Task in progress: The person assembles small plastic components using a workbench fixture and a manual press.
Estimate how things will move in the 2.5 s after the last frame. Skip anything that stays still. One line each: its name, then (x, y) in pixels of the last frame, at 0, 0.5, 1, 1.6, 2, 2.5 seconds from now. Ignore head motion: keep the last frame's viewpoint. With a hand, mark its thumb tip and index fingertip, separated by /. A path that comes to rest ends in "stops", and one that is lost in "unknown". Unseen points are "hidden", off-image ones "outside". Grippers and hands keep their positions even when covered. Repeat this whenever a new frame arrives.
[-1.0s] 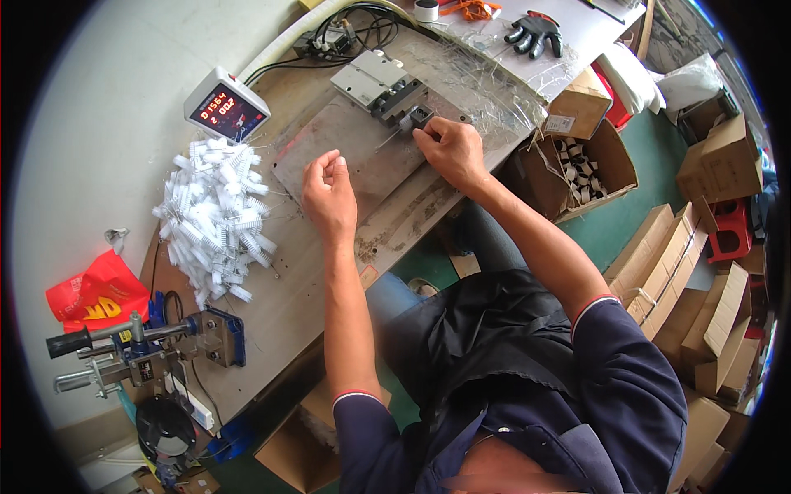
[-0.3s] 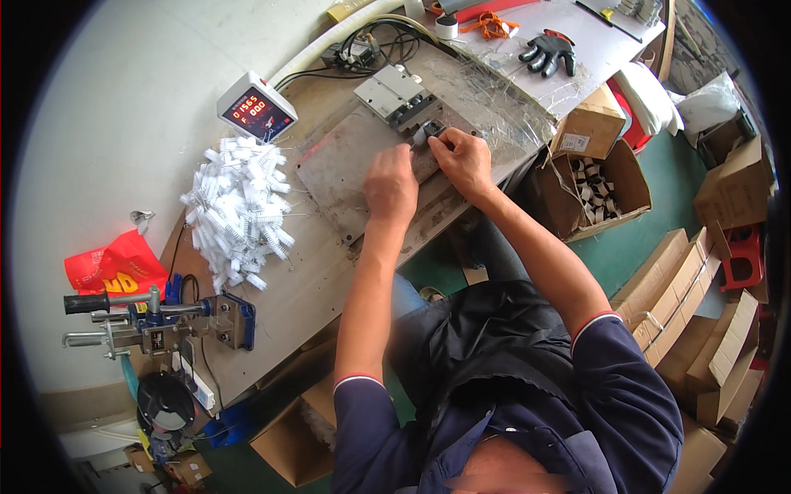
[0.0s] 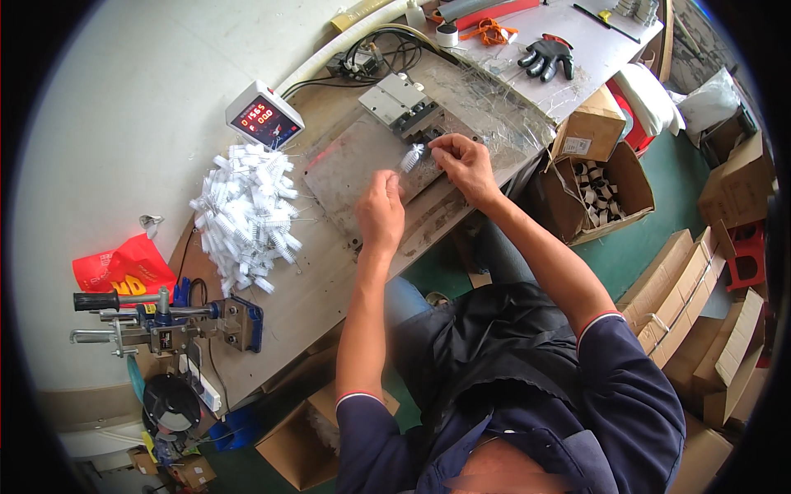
small white bristle brush: (412, 157) (400, 178) (262, 250) (256, 246) (280, 234) (348, 155)
small white bristle brush: hidden hidden hidden (290, 240) (417, 173) (430, 149)
left hand: (393, 178)/(392, 178) (399, 186)/(397, 181) (273, 249)/(271, 246) (264, 250)/(261, 247) (286, 237)/(282, 232) (350, 167)/(347, 159)
right hand: (432, 154)/(430, 149) (408, 171)/(408, 173) (321, 210)/(327, 207) (298, 224)/(300, 222) (430, 190)/(434, 188) (441, 162)/(448, 163)

